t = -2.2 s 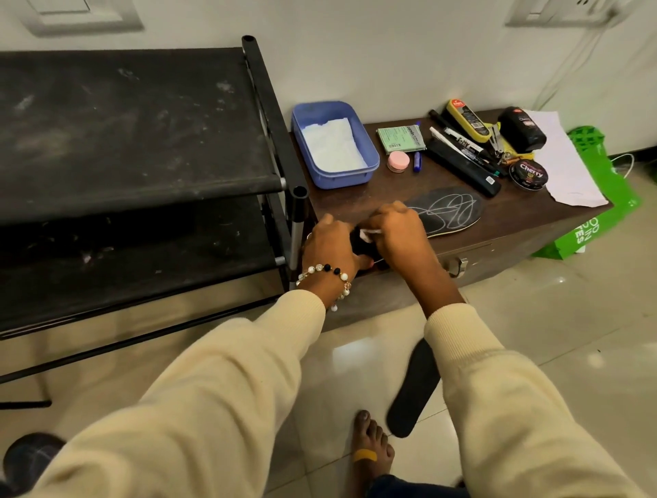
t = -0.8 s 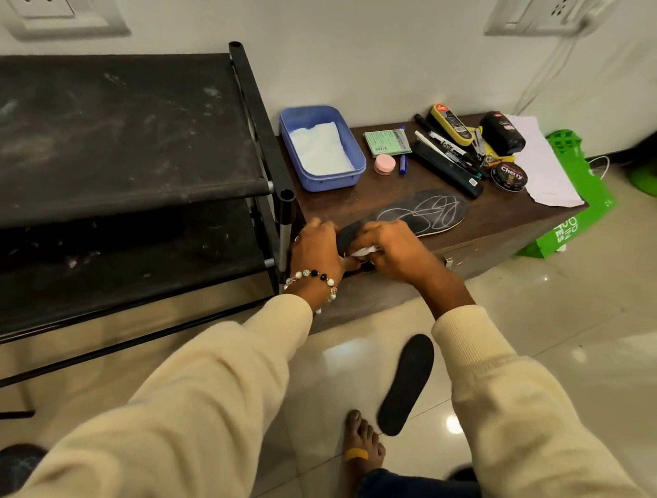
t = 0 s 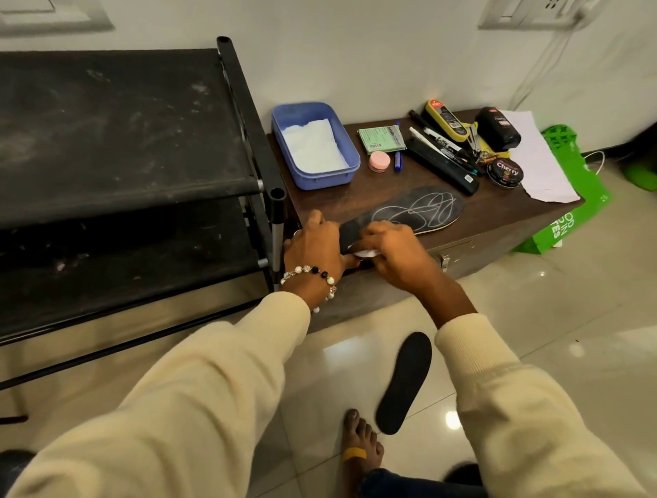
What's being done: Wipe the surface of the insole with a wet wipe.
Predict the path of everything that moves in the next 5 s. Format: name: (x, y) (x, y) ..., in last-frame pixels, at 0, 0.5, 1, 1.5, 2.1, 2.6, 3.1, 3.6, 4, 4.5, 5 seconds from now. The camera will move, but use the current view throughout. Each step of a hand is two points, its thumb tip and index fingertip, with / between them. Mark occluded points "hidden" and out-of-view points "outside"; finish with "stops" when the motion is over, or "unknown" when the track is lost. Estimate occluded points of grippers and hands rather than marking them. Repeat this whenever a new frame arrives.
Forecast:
white wet wipe: (366, 253) (370, 257) (387, 245) (349, 246) (356, 233) (355, 227) (360, 223) (365, 249) (383, 209) (371, 244) (371, 217)
left hand: (361, 259)/(339, 235) (359, 259)/(336, 236) (357, 262)/(338, 234) (346, 255)/(339, 239) (356, 260)/(338, 237) (355, 260)/(332, 234) (357, 259)/(332, 232) (359, 257)/(332, 236) stops
right hand: (369, 253)/(352, 247) (375, 261)/(360, 256) (381, 242)/(369, 239) (345, 252)/(336, 242) (357, 237)/(349, 220) (355, 235)/(349, 212) (367, 231)/(353, 213) (367, 254)/(349, 253) (386, 209)/(376, 204) (381, 251)/(357, 240) (380, 220)/(362, 205)

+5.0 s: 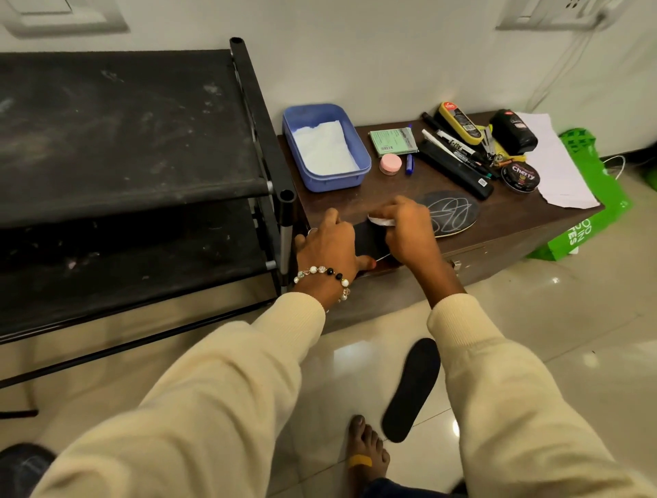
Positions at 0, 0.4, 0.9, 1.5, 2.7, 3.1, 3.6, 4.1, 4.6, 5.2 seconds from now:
white wet wipe: (381, 221) (387, 249) (380, 256) (382, 257) (404, 230) (395, 224) (398, 217) (396, 215) (412, 233) (399, 255)
left hand: (372, 262)/(349, 239) (374, 262)/(350, 237) (376, 262)/(361, 228) (376, 264)/(361, 228) (376, 264)/(360, 225) (375, 265)/(360, 227) (376, 263)/(359, 226) (375, 262)/(354, 233) stops
right hand: (390, 224)/(372, 209) (400, 257)/(379, 249) (388, 267)/(372, 259) (391, 267)/(372, 263) (415, 236)/(400, 217) (405, 230)/(392, 215) (410, 222)/(401, 208) (409, 220)/(400, 205) (422, 234)/(401, 228) (418, 252)/(392, 253)

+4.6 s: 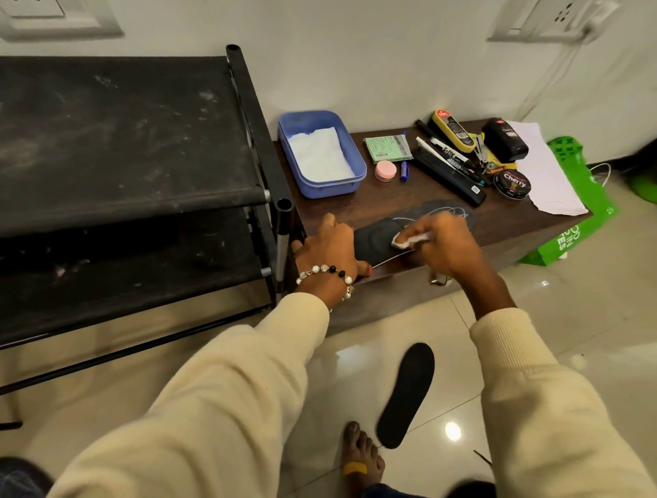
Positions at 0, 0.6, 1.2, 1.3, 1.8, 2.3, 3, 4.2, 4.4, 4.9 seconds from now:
white wet wipe: (408, 240) (394, 262) (383, 248) (373, 257) (384, 253) (390, 254) (403, 257) (386, 238) (403, 229) (402, 223)
right hand: (417, 241)/(396, 235) (413, 259)/(388, 260) (387, 253)/(374, 236) (382, 263)/(367, 252) (396, 256)/(378, 245) (401, 250)/(389, 238) (419, 261)/(395, 252) (399, 247)/(379, 231) (411, 236)/(402, 220) (413, 229)/(400, 213)

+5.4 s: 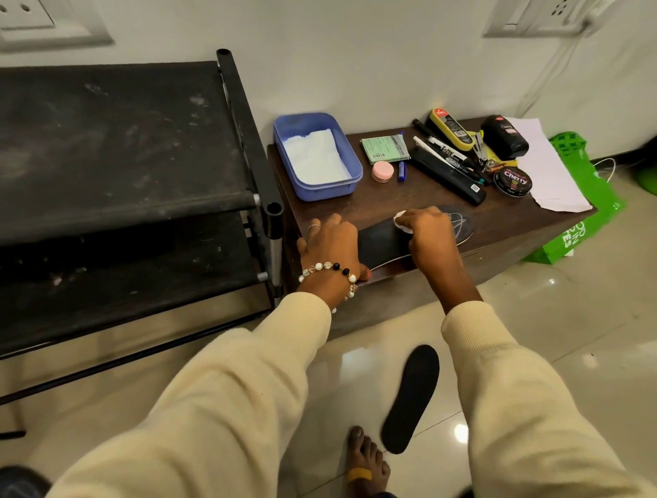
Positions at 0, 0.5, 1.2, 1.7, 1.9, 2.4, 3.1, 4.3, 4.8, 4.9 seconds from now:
white wet wipe: (401, 222) (396, 221) (409, 235) (425, 247) (405, 250) (449, 254) (387, 243) (385, 273) (375, 243) (372, 251)
right hand: (416, 232)/(400, 220) (408, 232)/(394, 210) (415, 248)/(400, 227) (437, 255)/(422, 235) (412, 257)/(401, 244) (453, 238)/(451, 232) (394, 252)/(387, 235) (382, 254)/(371, 247) (383, 229)/(376, 222) (376, 236)/(366, 227)

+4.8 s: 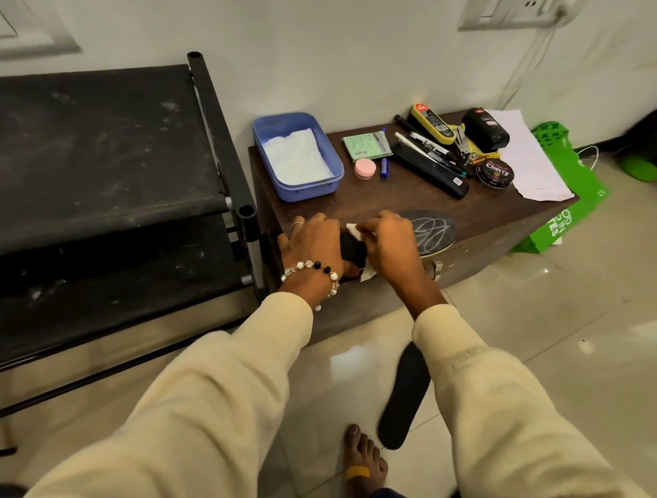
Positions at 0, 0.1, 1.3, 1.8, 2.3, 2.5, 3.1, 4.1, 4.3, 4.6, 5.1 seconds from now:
white wet wipe: (359, 241) (356, 249) (408, 257) (391, 242) (383, 236) (370, 231) (370, 220) (388, 222) (374, 244) (440, 255) (392, 255)
left hand: (359, 269)/(340, 232) (358, 266)/(337, 229) (376, 256)/(364, 224) (377, 260)/(353, 201) (377, 261)/(349, 198) (377, 259)/(348, 198) (376, 261)/(339, 193) (377, 263)/(359, 199) (375, 262)/(353, 194) (378, 261)/(360, 196) (381, 257)/(364, 197)
right hand: (366, 227)/(360, 220) (359, 233)/(350, 225) (416, 240)/(411, 235) (397, 223)/(395, 223) (384, 219)/(382, 215) (375, 224)/(368, 221) (378, 217)/(370, 212) (401, 229)/(387, 212) (393, 248)/(370, 241) (444, 243)/(428, 237) (405, 253)/(387, 244)

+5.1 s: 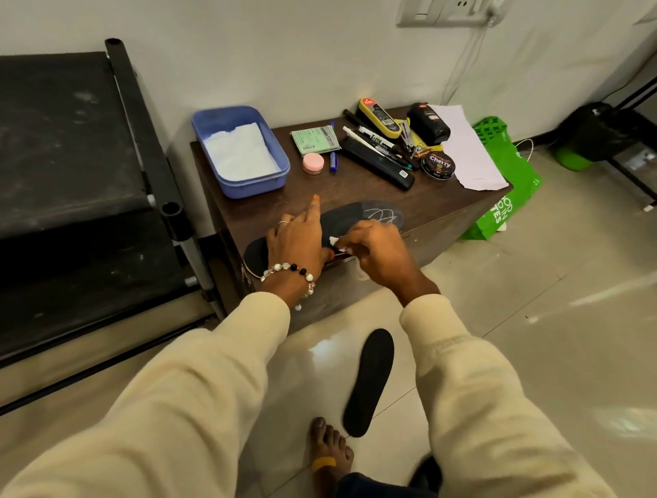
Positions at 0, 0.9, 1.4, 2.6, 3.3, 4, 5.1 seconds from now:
white wet wipe: (342, 247) (375, 239) (363, 233) (357, 209) (341, 216) (365, 209) (360, 258)
left hand: (331, 250)/(312, 192) (326, 261)/(306, 199) stops
right hand: (353, 245)/(336, 238) (387, 233)/(374, 225) (368, 231)/(362, 213) (364, 217)/(363, 202) (351, 213)/(338, 203) (378, 215)/(377, 205) (362, 249)/(356, 241)

